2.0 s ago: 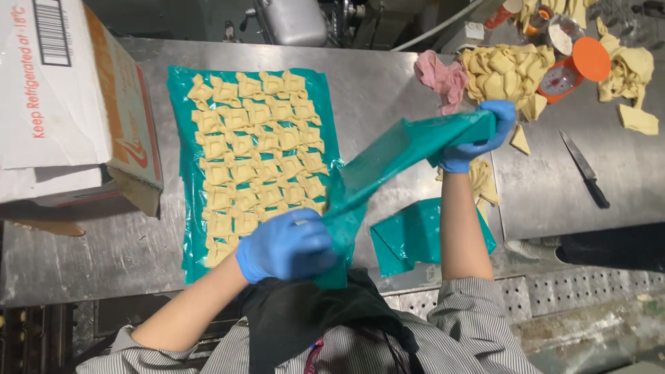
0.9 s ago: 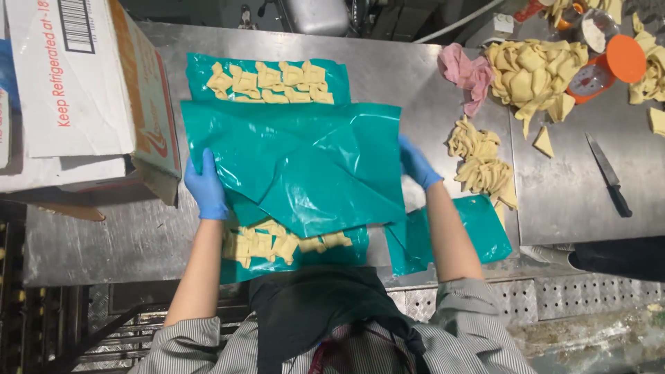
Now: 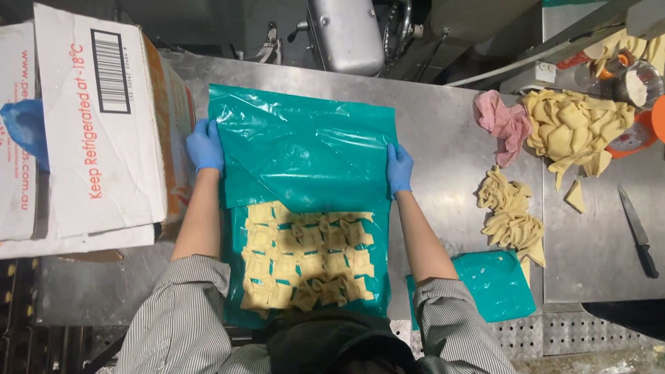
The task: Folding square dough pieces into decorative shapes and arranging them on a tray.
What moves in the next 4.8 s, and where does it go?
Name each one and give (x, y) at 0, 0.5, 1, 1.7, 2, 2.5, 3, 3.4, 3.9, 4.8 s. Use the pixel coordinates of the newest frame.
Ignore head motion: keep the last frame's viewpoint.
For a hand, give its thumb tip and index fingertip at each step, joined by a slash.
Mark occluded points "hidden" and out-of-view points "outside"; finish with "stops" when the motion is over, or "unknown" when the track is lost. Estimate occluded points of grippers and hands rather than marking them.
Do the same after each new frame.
green plastic sheet: (303, 149) (297, 107) (304, 124) (283, 192) stops
green plastic sheet: (483, 287) (483, 287) (483, 287) (460, 283) (457, 282) (481, 292) (536, 307) (466, 305) (381, 272) (314, 252)
left hand: (213, 120)/(210, 121) (219, 131)/(212, 134) (223, 137)/(214, 140) (343, 229)/(337, 210) (411, 239)/(413, 222) (447, 258)/(441, 247) (480, 302)/(519, 304) (403, 302)/(445, 293) (300, 300)/(306, 256) (160, 197)/(150, 192)
right hand: (390, 145)/(389, 142) (384, 141)/(383, 144) (387, 145)/(392, 144) (486, 310)/(492, 309) (450, 276)/(450, 279) (439, 288)/(449, 279) (587, 295)/(590, 279) (462, 287)/(442, 283) (450, 235)/(454, 227) (445, 195)/(448, 195)

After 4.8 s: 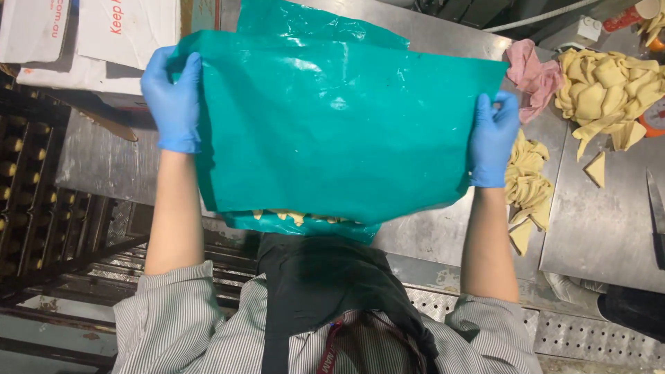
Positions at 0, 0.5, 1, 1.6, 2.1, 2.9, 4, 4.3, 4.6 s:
green plastic sheet: (338, 130) (318, 182) (315, 181) (309, 177) (305, 174) (346, 186) stops
square dough piece: (521, 237) (521, 237) (521, 237) (521, 237) (521, 237) (521, 237) (507, 235) (490, 239) (469, 233)
left hand: (198, 56)/(189, 52) (241, 128)/(232, 135) (232, 129)/(228, 131) (225, 133)/(221, 143) (224, 144)/(225, 147) (430, 189)/(455, 195) (496, 221)/(500, 225) (497, 237)/(495, 232) (496, 235)/(491, 231)
right hand: (482, 98)/(485, 100) (403, 156)/(408, 155) (398, 172)/(398, 174) (399, 172)/(407, 169) (390, 175)/(404, 167) (442, 217)/(452, 195) (532, 247)/(539, 246) (539, 254)/(530, 253) (526, 248)/(517, 239)

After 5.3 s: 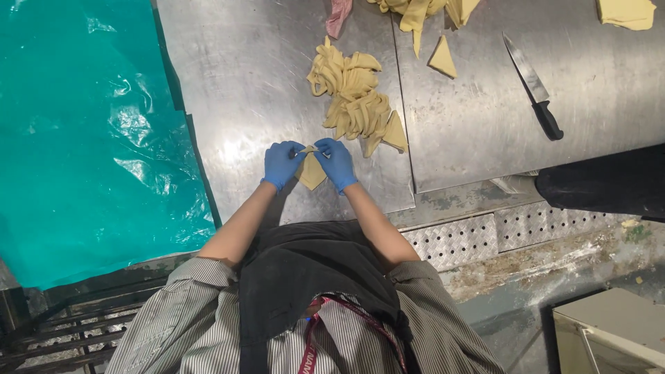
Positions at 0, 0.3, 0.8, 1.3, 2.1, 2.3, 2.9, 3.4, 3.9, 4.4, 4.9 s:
square dough piece: (311, 168) (312, 171) (311, 171) (313, 168) (315, 166) (315, 167) (318, 171) (317, 170) (322, 169) (328, 175) (94, 97)
left hand: (305, 155)/(301, 151) (301, 170)/(307, 166) (300, 186)/(306, 179) (299, 192)/(305, 177) (306, 189)/(311, 181) (308, 188)/(309, 181) (310, 163)/(310, 162) (308, 163)/(312, 157) (315, 164)/(317, 155) (321, 175)/(318, 166) (47, 94)/(62, 80)
right hand: (315, 154)/(317, 147) (319, 169)/(314, 164) (322, 183)/(313, 177) (324, 183)/(309, 179) (316, 188)/(316, 181) (315, 189)/(314, 180) (314, 162)/(318, 159) (317, 164)/(315, 154) (311, 183)/(325, 146) (333, 173)/(340, 150) (320, 172)/(323, 151)

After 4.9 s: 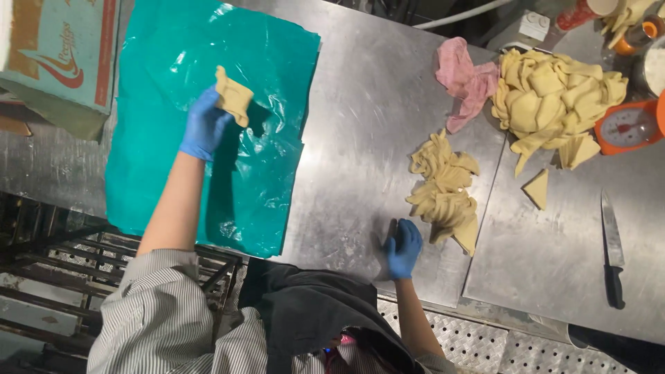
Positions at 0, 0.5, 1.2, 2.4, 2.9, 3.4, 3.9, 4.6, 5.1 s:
square dough piece: (233, 97) (172, 27) (183, 32) (159, 13) hidden hidden hidden (175, 37) hidden
square dough piece: (467, 235) (467, 235) (467, 235) (467, 235) (467, 235) (464, 228) (471, 226) (364, 224) (360, 223)
left hand: (214, 91)/(225, 80) (167, 24)/(174, 20) (185, 32)/(186, 36) (180, 42)/(164, 15) (318, 168)/(320, 156) (354, 225)/(356, 234) (366, 218)/(371, 221) (361, 223)/(355, 221) (350, 237)/(347, 237)
right hand: (388, 237)/(400, 221) (391, 216)/(406, 211) (384, 217)/(411, 213) (369, 206)/(395, 202) (393, 223)/(408, 219) (455, 215)/(470, 216) (473, 224)/(478, 217) (376, 234)/(381, 223) (381, 235)/(385, 224)

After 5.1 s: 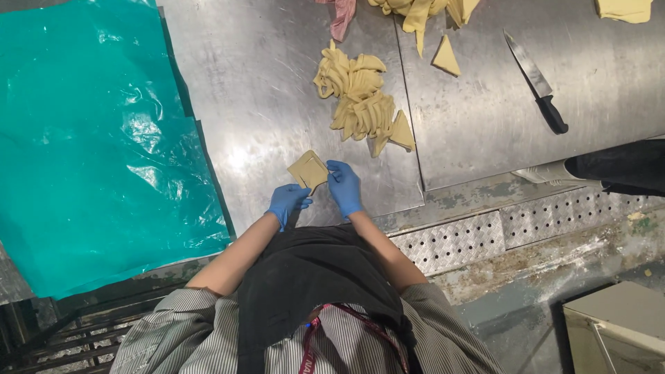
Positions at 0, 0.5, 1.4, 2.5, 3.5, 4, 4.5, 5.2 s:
square dough piece: (310, 171) (307, 172) (310, 169) (307, 171) (315, 171) (315, 171) (321, 180) (159, 145)
left hand: (308, 189)/(307, 191) (302, 199)/(298, 195) (308, 166)/(305, 162) (303, 170)/(304, 161) (307, 185)/(307, 170) (309, 178)/(311, 156) (316, 177)/(317, 169) (186, 155)/(182, 140)
right hand: (333, 173)/(331, 161) (318, 191)/(316, 182) (315, 168)/(317, 161) (314, 174)/(316, 169) (316, 194)/(311, 184) (314, 197)/(310, 184) (342, 178)/(343, 166) (205, 142)/(200, 132)

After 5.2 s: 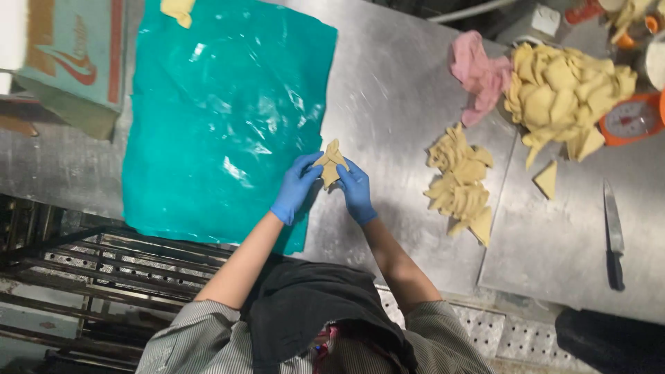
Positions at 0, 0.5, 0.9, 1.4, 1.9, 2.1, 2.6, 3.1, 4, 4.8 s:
square dough piece: (331, 164) outside outside outside outside hidden hidden hidden hidden hidden
square dough piece: (481, 226) (481, 226) (481, 226) (481, 226) (481, 226) (481, 226) (455, 222) (466, 226) (370, 225) (383, 229)
left hand: (321, 169)/(319, 153) (221, 155)/(216, 138) (225, 150)/(223, 135) (222, 149)/(224, 139) (303, 190)/(300, 191) (345, 209)/(346, 211) (359, 222)/(363, 227) (392, 218)/(395, 213) (367, 216)/(370, 213) (383, 215)/(384, 208)
right hand: (341, 166)/(335, 153) (239, 13)/(241, 5) (237, 10)/(240, 6) outside (382, 180)/(386, 173) (438, 214)/(443, 209) (459, 202)/(460, 202) (473, 215)/(473, 209) (378, 226)/(375, 219) (390, 220)/(396, 211)

